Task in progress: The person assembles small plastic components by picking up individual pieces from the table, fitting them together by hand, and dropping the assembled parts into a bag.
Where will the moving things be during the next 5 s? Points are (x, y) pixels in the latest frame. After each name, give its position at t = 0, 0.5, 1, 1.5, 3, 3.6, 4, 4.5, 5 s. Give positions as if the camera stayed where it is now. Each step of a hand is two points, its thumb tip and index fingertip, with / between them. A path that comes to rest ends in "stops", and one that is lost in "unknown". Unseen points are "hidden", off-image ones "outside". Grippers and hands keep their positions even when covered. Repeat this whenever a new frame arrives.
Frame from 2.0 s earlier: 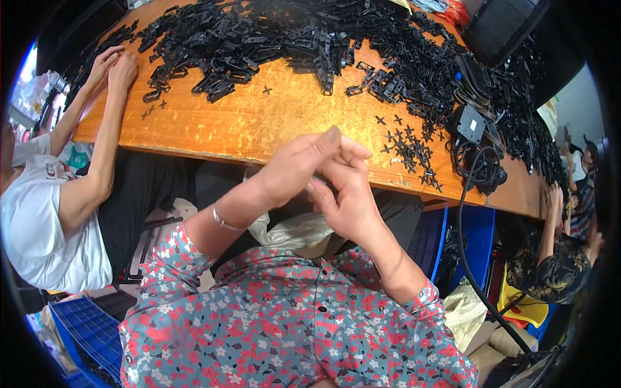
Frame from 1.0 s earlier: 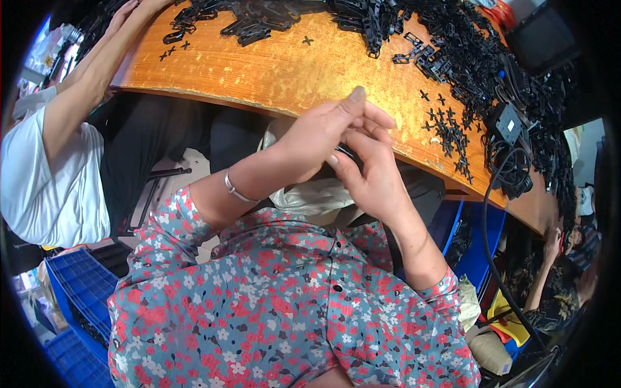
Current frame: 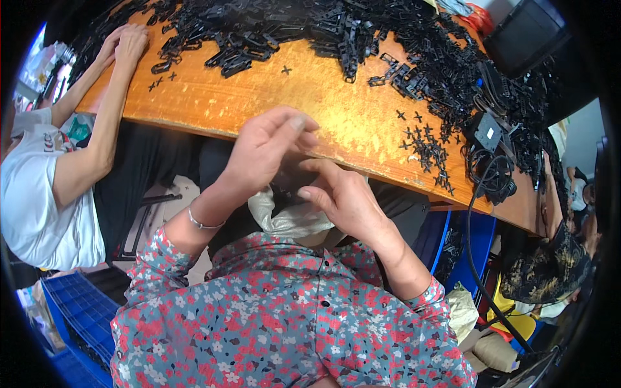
small black slotted plastic insert: (376, 81) (376, 80) (369, 103) (361, 108) (359, 110) (359, 111) (344, 116) (336, 124) (335, 121)
black plastic oblong frame: hidden hidden hidden hidden (257, 82) (256, 77) (299, 105) (326, 122) (330, 122)
left hand: (300, 119)/(313, 129) (334, 58)/(346, 45) (320, 59)/(333, 53) (321, 76)/(325, 62) (256, 91)/(256, 72) (265, 82)/(262, 63) (293, 108)/(298, 84) (327, 136)/(326, 102) (332, 138)/(336, 109)
right hand: (305, 192)/(306, 179) (386, 84)/(383, 77) (374, 106)/(378, 102) (366, 111)/(373, 109) (365, 112)/(371, 109) (366, 112)/(371, 110) (347, 116)/(347, 111) (337, 127)/(344, 127) (333, 128)/(346, 129)

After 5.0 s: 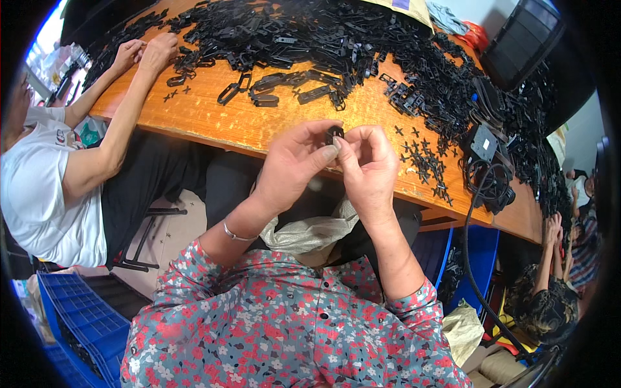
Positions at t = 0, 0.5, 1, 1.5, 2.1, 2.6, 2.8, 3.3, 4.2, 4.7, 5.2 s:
small black slotted plastic insert: (336, 134) (343, 153) (337, 170) (337, 141) (345, 148) (327, 148) (326, 151) (328, 160) (330, 156) (319, 167) (325, 192)
black plastic oblong frame: (332, 135) (340, 156) (335, 171) (335, 144) (343, 149) (325, 149) (324, 152) (328, 160) (330, 156) (319, 167) (325, 192)
black plastic buckle cover: hidden hidden hidden (324, 133) (321, 144) (317, 132) (317, 134) (322, 144) (325, 148) (316, 165) (323, 191)
left hand: (333, 149)/(337, 123) (331, 146)/(353, 141) (319, 101)/(311, 95) (319, 134)/(320, 123) (321, 147)/(332, 132) (314, 143)/(324, 122) (317, 146)/(326, 124) (322, 159)/(326, 133) (316, 144)/(319, 129) (329, 102)/(359, 142) (340, 149)/(356, 167)
right hand: (335, 141)/(347, 142) (342, 157)/(333, 162) (341, 162)/(332, 167) (340, 137)/(331, 137) (362, 134)/(333, 137) (323, 157)/(329, 150) (316, 165)/(331, 159) (321, 161)/(338, 143) (316, 162)/(323, 142) (310, 173)/(309, 159) (309, 203)/(308, 189)

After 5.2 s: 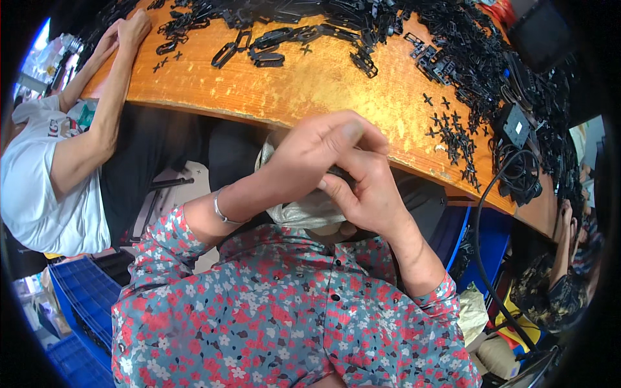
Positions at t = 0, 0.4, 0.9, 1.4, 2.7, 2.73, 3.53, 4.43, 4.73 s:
small black slotted plastic insert: (339, 175) (300, 176) (325, 169) hidden hidden hidden hidden hidden hidden
black plastic oblong frame: (339, 175) (300, 176) (325, 169) hidden hidden hidden hidden hidden hidden
black plastic buckle cover: (337, 173) (297, 173) (323, 167) hidden hidden hidden hidden hidden hidden
black plastic oblong frame: (268, 60) (268, 60) (268, 60) (298, 73) (331, 90) (331, 90) (331, 90) (323, 83) (324, 83)
small black slotted plastic insert: hidden hidden hidden hidden (366, 80) (366, 80) (373, 67) (326, 80) (326, 77)
small black slotted plastic insert: hidden hidden hidden hidden (357, 77) (356, 77) (348, 75) (382, 63) (382, 63)
left hand: (359, 124)/(378, 144) (295, 100)/(317, 111) (280, 82)/(282, 71) (286, 69)/(289, 62) (347, 71)/(349, 62) (348, 70)/(349, 61) (337, 65)/(338, 62) (308, 77)/(314, 66) (308, 79)/(314, 63)
right hand: (319, 185)/(318, 169) (308, 188)/(301, 180) (336, 182)/(342, 166) (396, 84)/(399, 82) (376, 77)/(383, 78) (377, 76)/(383, 77) (386, 75)/(390, 69) (337, 84)/(347, 84) (336, 80)/(345, 79)

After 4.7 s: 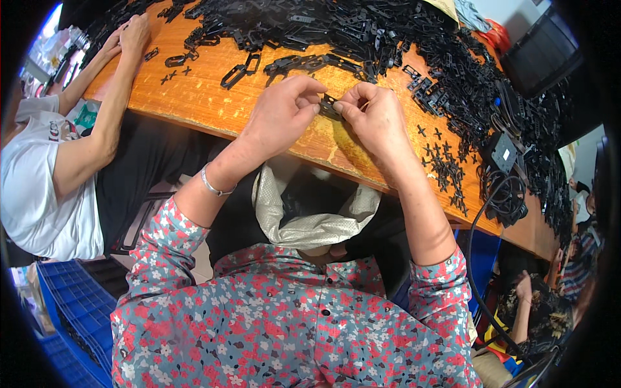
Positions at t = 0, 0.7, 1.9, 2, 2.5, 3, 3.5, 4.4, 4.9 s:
black plastic oblong frame: (329, 111) (331, 115) (356, 134) (358, 132) (373, 133) (373, 133) (363, 129) (354, 135) (358, 137)
small black slotted plastic insert: (331, 105) (332, 113) (355, 132) (357, 130) (372, 131) (372, 130) (360, 125) (354, 134) (359, 136)
black plastic buckle cover: hidden hidden hidden hidden hidden hidden (334, 62) (347, 112) (350, 112)
left hand: (314, 105)/(320, 90) (324, 105)/(325, 97) (350, 126)/(360, 120) (355, 126)/(365, 120) (317, 58)/(321, 48) (347, 62)/(340, 59) (322, 71)/(326, 61) (342, 121)/(344, 104) (347, 124)/(349, 101)
right hand: (340, 108)/(348, 108) (344, 118)/(350, 115) (362, 131)/(348, 141) (365, 129)/(351, 138) (385, 135)/(364, 131) (382, 134)/(362, 126) (369, 128)/(352, 133) (363, 131)/(359, 119) (356, 150)/(364, 132)

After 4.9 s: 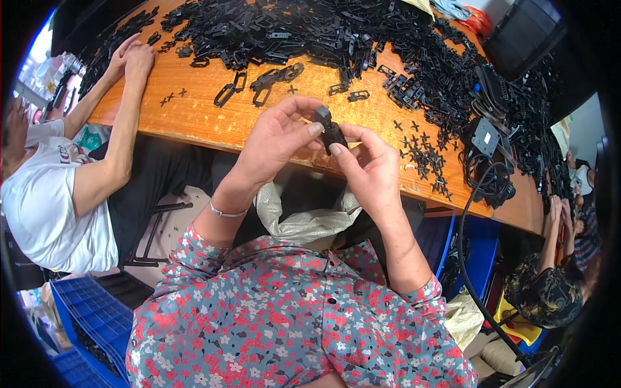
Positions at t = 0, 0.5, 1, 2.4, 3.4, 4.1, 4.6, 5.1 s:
black plastic oblong frame: (334, 139) (339, 137) (333, 140) (307, 170) (231, 227) hidden hidden hidden
small black slotted plastic insert: (335, 138) (341, 138) (334, 141) (307, 170) (231, 227) hidden hidden hidden
small black slotted plastic insert: (358, 96) (358, 96) (358, 96) (358, 96) (358, 96) (358, 96) (350, 113) (346, 122)
black plastic buckle cover: (323, 118) (326, 122) (324, 129) (303, 166) (228, 226) hidden hidden hidden
black plastic oblong frame: (261, 96) (261, 96) (261, 96) (261, 96) (261, 96) (261, 96) (271, 97) (269, 106)
left hand: (321, 129)/(322, 109) (323, 135)/(323, 108) (327, 142)/(323, 110) (295, 100)/(324, 117) (210, 174)/(230, 179) (261, 126)/(261, 113) (274, 117)/(270, 112) (268, 121)/(266, 115)
right hand: (333, 150)/(339, 134) (336, 150)/(345, 131) (326, 151)/(340, 130) (298, 177)/(295, 170) (236, 241)/(242, 227) (365, 119)/(367, 108) (358, 122)/(364, 119) (355, 123)/(359, 118)

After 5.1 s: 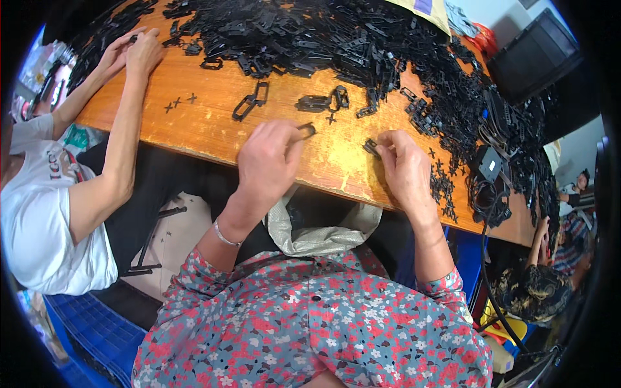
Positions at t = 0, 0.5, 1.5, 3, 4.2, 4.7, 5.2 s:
small black slotted plastic insert: (372, 147) (345, 144) (351, 149) (374, 168) (373, 158) (376, 162) (334, 178)
black plastic oblong frame: (305, 131) (335, 147) (349, 151) (374, 171) (372, 160) (377, 163) (337, 179)
black plastic buckle cover: hidden hidden hidden hidden (376, 140) (377, 152) (334, 175)
left hand: (293, 141)/(293, 135) (327, 155)/(335, 116) (338, 149)/(338, 126) (350, 80)/(347, 77) (373, 156)/(375, 130) (375, 168)/(384, 145) (352, 120)/(371, 135)
right hand: (379, 149)/(384, 144) (356, 144)/(358, 141) (356, 149)/(359, 146) (388, 165)/(369, 167) (373, 166)/(375, 153) (369, 166)/(385, 150) (342, 192)/(334, 186)

